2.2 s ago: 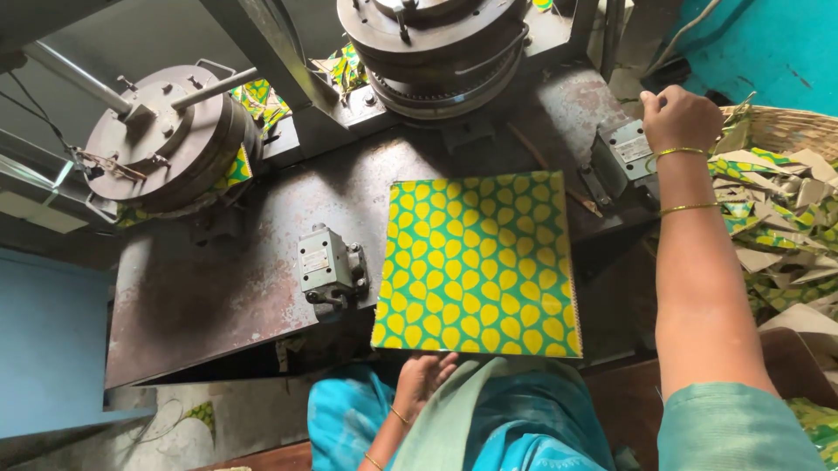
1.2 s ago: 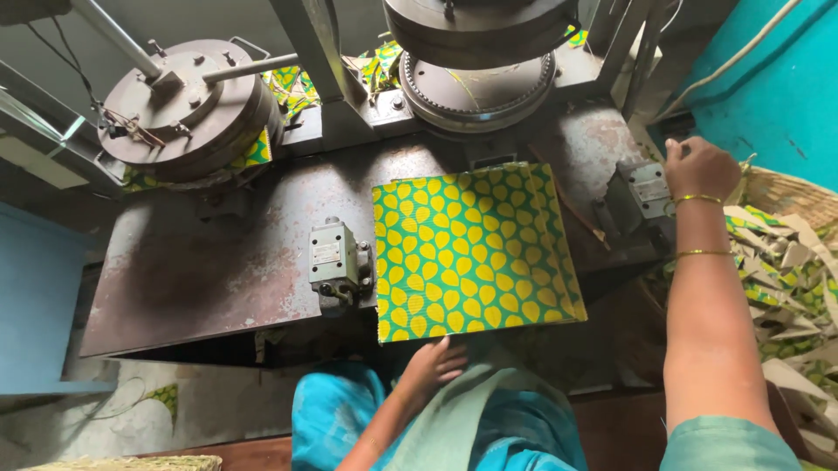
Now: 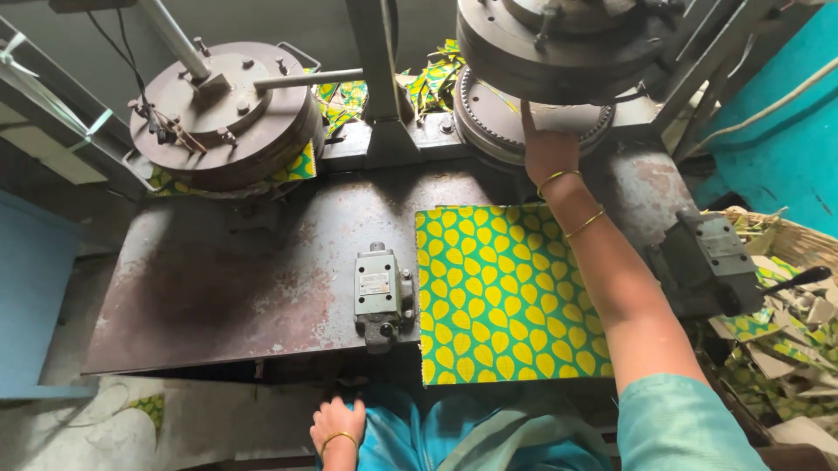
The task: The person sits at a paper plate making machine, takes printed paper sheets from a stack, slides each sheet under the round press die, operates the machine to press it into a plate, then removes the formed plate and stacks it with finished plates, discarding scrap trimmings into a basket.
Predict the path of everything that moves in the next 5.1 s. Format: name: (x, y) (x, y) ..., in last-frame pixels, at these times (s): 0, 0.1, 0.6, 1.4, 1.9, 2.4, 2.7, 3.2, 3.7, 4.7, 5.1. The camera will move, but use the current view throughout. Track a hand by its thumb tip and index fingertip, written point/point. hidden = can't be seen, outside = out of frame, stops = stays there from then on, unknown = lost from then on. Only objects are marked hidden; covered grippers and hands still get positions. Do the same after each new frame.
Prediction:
leaf-printed paper sheet: (511, 296) (511, 296) (511, 296) (511, 296) (511, 296) (511, 296) (511, 296) (521, 285) (541, 358) (539, 118) (540, 105)
leaf-printed paper plate: hidden hidden (521, 99) (494, 287) (642, 397) outside outside hidden hidden hidden hidden
left hand: (359, 398)/(341, 406) (358, 398)/(341, 406) (360, 393)/(343, 402) (357, 381)/(339, 387) (367, 375)/(366, 359) (372, 357)/(359, 339) (379, 372)/(370, 359) (383, 416)/(382, 400) (299, 344)/(287, 331) (338, 337)/(267, 327) (339, 342)/(269, 331)
right hand: (535, 140)/(522, 102) (534, 139)/(526, 97) (509, 157)/(503, 128) (492, 362)/(490, 336) (606, 419)/(598, 402) outside outside (517, 357)/(509, 334) (564, 419)/(553, 402) (507, 187)/(501, 157) (501, 157)/(493, 130)

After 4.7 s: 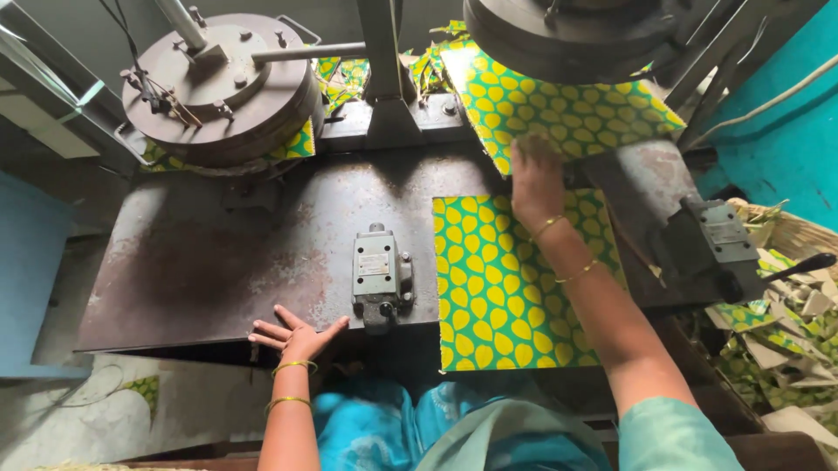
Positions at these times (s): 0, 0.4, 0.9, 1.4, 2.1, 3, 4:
leaf-printed paper sheet: (560, 105) (558, 94) (554, 94) (547, 92) (505, 143) stops
black-handled valve lever: (801, 267) (801, 267) (801, 267) (801, 267) (790, 265) (814, 319) (810, 318)
right hand: (523, 174)/(519, 143) (515, 145)/(509, 117) (482, 142)/(493, 115) (467, 159)/(493, 115) (773, 246)/(782, 255) (807, 288)/(807, 302) (802, 282)/(804, 305)

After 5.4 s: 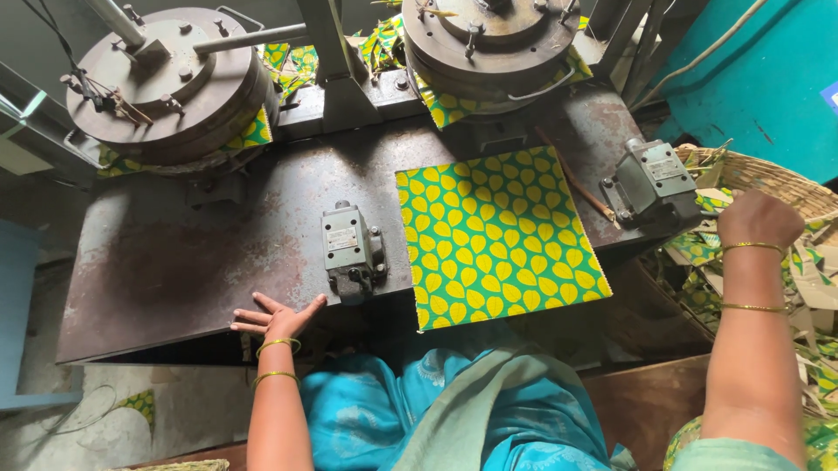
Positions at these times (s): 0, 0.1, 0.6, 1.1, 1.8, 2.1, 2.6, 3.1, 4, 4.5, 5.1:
leaf-printed paper plate: hidden hidden hidden hidden hidden hidden hidden (125, 198) (125, 198) (102, 177) (137, 202)
black-handled valve lever: (749, 220) (750, 220) (742, 195) hidden hidden hidden hidden hidden hidden hidden hidden
black-handled valve lever: (355, 277) (355, 277) (355, 277) (355, 277) (368, 253) (373, 254) (372, 257) (367, 261) (359, 293) stops
left hand: (324, 299)/(250, 296) (324, 299)/(250, 296) (325, 302)/(252, 299) (320, 305)/(249, 302) outside outside outside outside outside unknown
right hand: (739, 193)/(745, 213) (741, 193)/(746, 212) (724, 175)/(733, 185) (402, 245)/(395, 228) (314, 242)/(333, 244) (321, 246)/(338, 247) (321, 249)/(334, 250) (318, 247)/(333, 248) (318, 284)/(328, 281) (242, 217)/(223, 194) (218, 220)/(219, 216)

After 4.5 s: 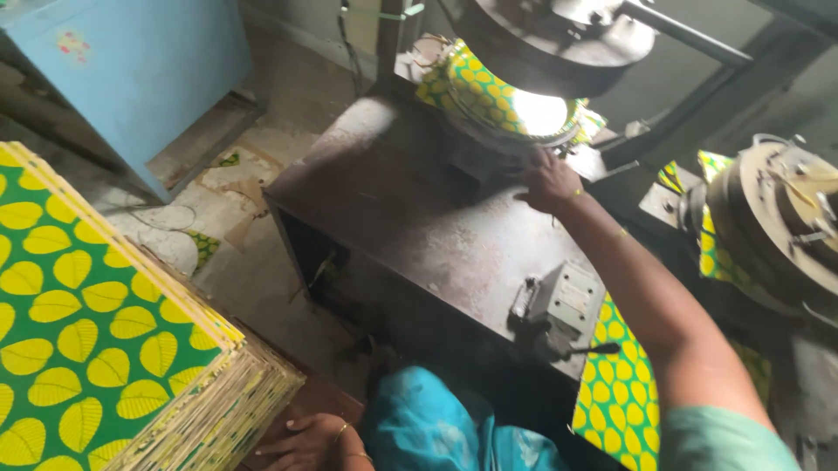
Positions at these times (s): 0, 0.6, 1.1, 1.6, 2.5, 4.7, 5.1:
leaf-printed paper plate: (508, 98) (509, 135) (445, 310) (432, 326) (422, 318) outside outside
triangular paper scrap: hidden hidden (409, 204) (475, 241) (494, 357) hidden hidden
right hand: (514, 201)/(514, 173) (495, 187)/(496, 184) (440, 380)/(436, 360) (467, 382)/(465, 373) (509, 310)/(499, 313) outside outside

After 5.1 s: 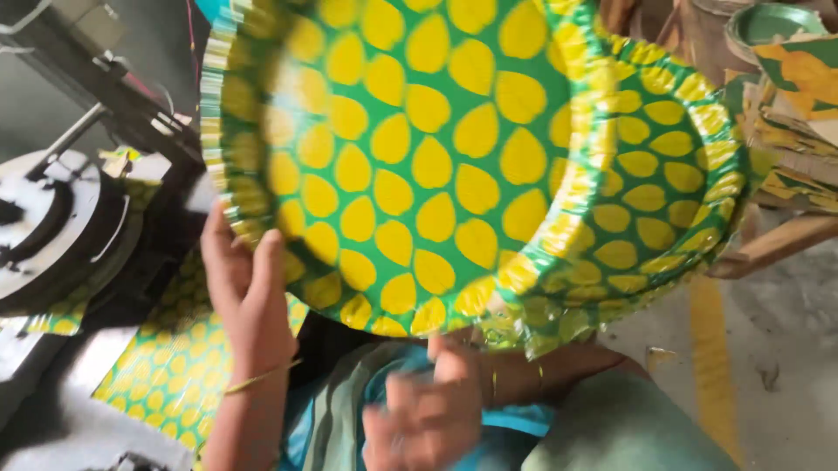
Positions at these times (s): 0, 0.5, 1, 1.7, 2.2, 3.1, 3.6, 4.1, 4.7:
leaf-printed paper sheet: (177, 360) (177, 360) (177, 360) (177, 360) (177, 360) (177, 360) (177, 360) (255, 325) outside
leaf-printed paper plate: (409, 150) (631, 87) (635, 63) (581, 96) (559, 140) (607, 134) hidden hidden hidden
left hand: (274, 237)/(230, 195) (461, 146)/(452, 86) (592, 175)/(576, 117) (500, 221)/(494, 167) (502, 257)/(504, 214) (503, 268)/(509, 200) (356, 362)/(327, 342) outside outside
right hand: (378, 405)/(362, 418) (421, 353)/(412, 353) (438, 351)/(430, 353) (611, 284)/(615, 239) (539, 69)/(576, 57) (588, 61)/(583, 15) (323, 211)/(272, 199) (364, 248)/(341, 252) (147, 386)/(132, 405)

